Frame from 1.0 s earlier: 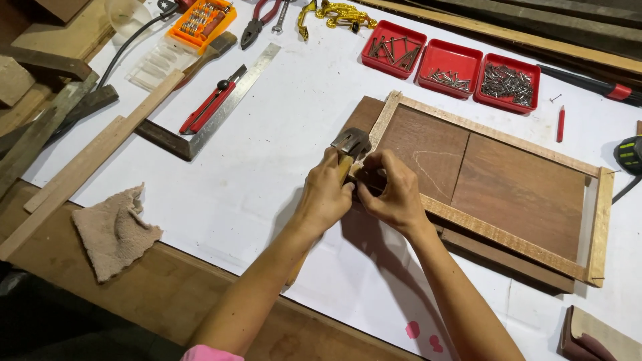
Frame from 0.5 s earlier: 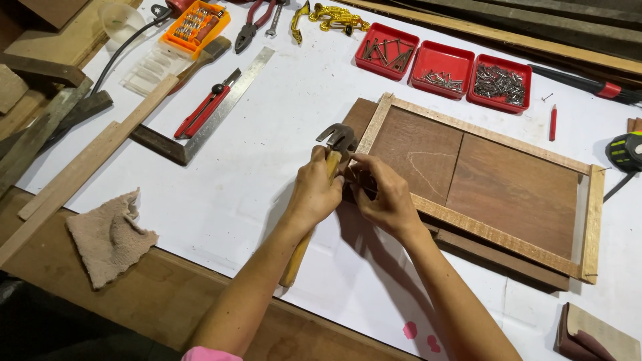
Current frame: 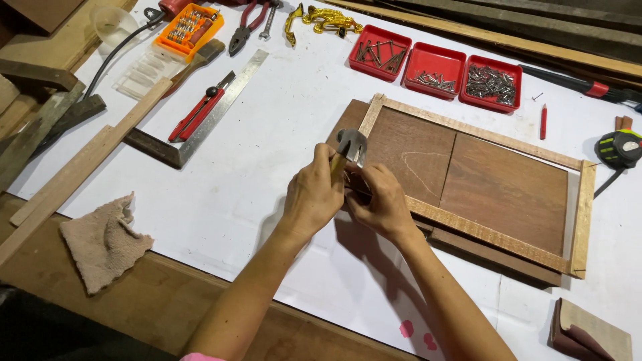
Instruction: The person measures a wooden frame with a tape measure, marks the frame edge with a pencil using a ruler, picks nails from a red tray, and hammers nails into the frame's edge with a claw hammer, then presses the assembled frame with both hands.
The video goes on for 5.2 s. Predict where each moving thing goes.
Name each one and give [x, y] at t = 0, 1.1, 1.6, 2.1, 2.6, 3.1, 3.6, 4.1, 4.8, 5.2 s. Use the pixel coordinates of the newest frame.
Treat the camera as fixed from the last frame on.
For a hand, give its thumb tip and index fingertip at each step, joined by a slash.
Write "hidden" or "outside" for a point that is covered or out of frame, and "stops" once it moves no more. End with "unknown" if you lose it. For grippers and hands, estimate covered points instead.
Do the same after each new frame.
claw hammer with wooden handle: [331, 180] [441, 210] [505, 214] [580, 241] outside outside outside outside outside outside
left hand: [342, 174]/[334, 161] [454, 222]/[449, 205] [524, 227]/[516, 210] [616, 249]/[613, 228] outside outside outside outside [577, 185]/[577, 174] [458, 216]/[473, 200]
right hand: [351, 194]/[349, 169] [457, 231]/[468, 210] [532, 233]/[565, 212] outside outside outside outside outside [594, 194]/[608, 163] [473, 245]/[481, 204]

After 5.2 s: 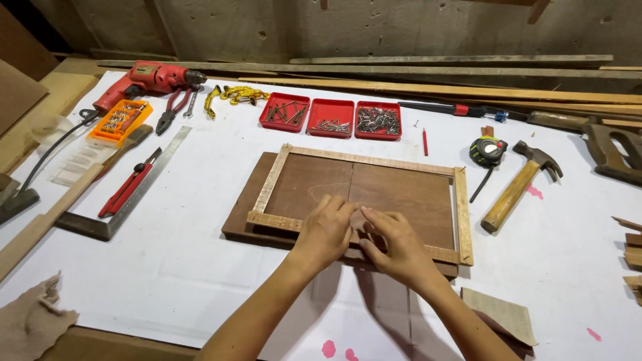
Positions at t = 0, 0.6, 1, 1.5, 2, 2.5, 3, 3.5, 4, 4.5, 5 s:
rectangular light wooden frame: [363, 204] [360, 204] [348, 202] [343, 204] [343, 200] [340, 200] [339, 200] [341, 200] stops
left hand: [347, 222]/[356, 205] [324, 241]/[335, 228] [315, 246]/[325, 233] [293, 233]/[289, 213] [355, 245]/[359, 220] [357, 250]/[364, 227] [354, 249]/[362, 226] [350, 248]/[357, 225] stops
right hand: [365, 244]/[363, 207] [358, 249]/[354, 232] [350, 253]/[345, 235] [369, 242]/[376, 219] [386, 245]/[426, 211] [384, 248]/[439, 212] [386, 250]/[442, 214] [393, 252]/[444, 214] [396, 253]/[433, 215] [361, 266]/[370, 235] [361, 269]/[371, 235]

